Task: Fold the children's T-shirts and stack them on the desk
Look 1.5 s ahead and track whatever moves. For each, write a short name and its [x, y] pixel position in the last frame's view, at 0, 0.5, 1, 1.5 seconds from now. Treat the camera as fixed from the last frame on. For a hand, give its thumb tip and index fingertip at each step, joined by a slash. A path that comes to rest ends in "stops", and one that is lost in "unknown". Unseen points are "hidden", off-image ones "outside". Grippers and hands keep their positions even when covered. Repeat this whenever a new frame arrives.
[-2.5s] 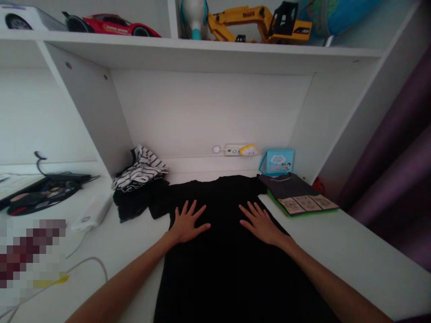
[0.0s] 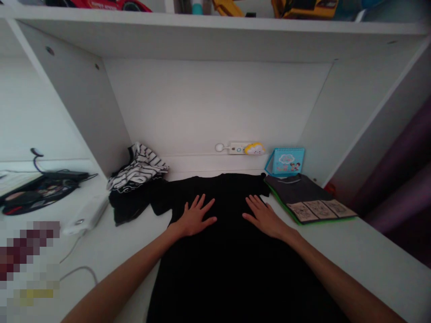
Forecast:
black T-shirt with colorful round print: [229, 247] [230, 258] [226, 255] [225, 251]
left hand: [215, 218]/[214, 200] [201, 241]/[199, 216] [161, 196]/[151, 194] [162, 187]/[162, 179]
right hand: [245, 213]/[247, 198] [274, 241]/[274, 221] outside outside

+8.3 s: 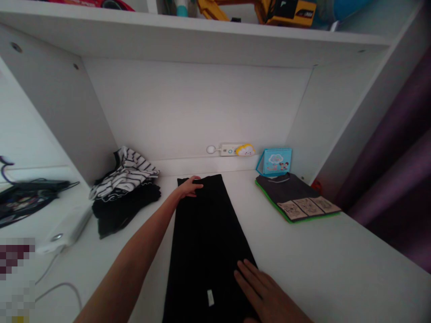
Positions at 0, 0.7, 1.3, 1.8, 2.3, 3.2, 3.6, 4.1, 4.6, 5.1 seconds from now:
black T-shirt with colorful round print: [207, 247] [211, 243] [213, 238] [210, 247] [213, 274] [214, 240] [213, 231] [213, 230] [221, 202] [217, 233]
left hand: [202, 185]/[200, 179] [209, 199]/[208, 191] [204, 189]/[201, 183] [204, 190]/[197, 181] [220, 247]/[211, 213] [188, 210]/[187, 208] [187, 199]/[186, 198] [188, 197]/[186, 195] [177, 217]/[182, 213] [244, 271]/[244, 240]
right hand: outside/[233, 277] [219, 209]/[215, 202] [209, 183]/[213, 177] [214, 236]/[217, 212] outside/[265, 314] [235, 204]/[235, 206] [233, 197]/[231, 197] [230, 197]/[232, 195] [262, 220]/[258, 215] [242, 210]/[232, 203]

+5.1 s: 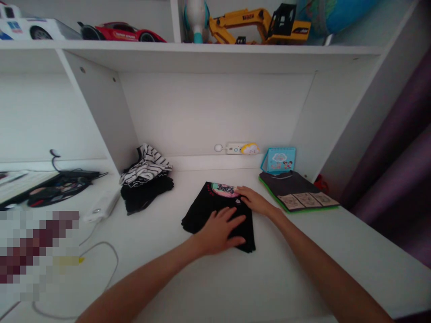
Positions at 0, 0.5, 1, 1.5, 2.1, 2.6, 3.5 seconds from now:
black T-shirt with colorful round print: [221, 214] [226, 204] [217, 219] [217, 218] hidden hidden [220, 216]
left hand: [241, 238]/[243, 217] [187, 213]/[200, 208] [212, 217]/[206, 200] [207, 199]/[200, 188] unknown
right hand: [244, 198]/[235, 193] [247, 227]/[240, 218] [220, 217]/[222, 198] [220, 197]/[224, 187] [290, 210]/[284, 198] [296, 194]/[289, 197] [241, 210]/[243, 211]

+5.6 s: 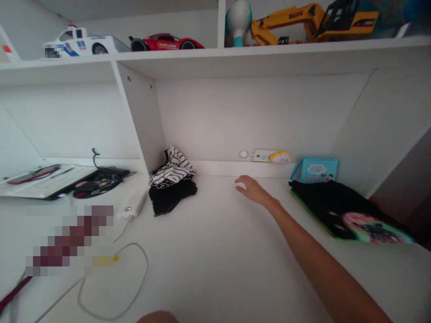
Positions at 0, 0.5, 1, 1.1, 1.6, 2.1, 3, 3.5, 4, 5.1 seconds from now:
white T-shirt with black stripes: [172, 169] [173, 169] [208, 168] [237, 183] [225, 197] [245, 179] [269, 218] [268, 158] [272, 154] [261, 244]
black and gray garment with white stripes: [172, 196] [172, 196] [172, 196] [172, 196] [185, 198] [175, 190] [197, 201] stops
right hand: [238, 187]/[235, 184] [176, 179]/[176, 176] [245, 154]/[240, 152] [269, 174]/[264, 171] [253, 212]/[249, 205] [295, 157]/[287, 158] [325, 265]/[315, 259] [365, 122]/[352, 118] outside [373, 293]/[372, 305]

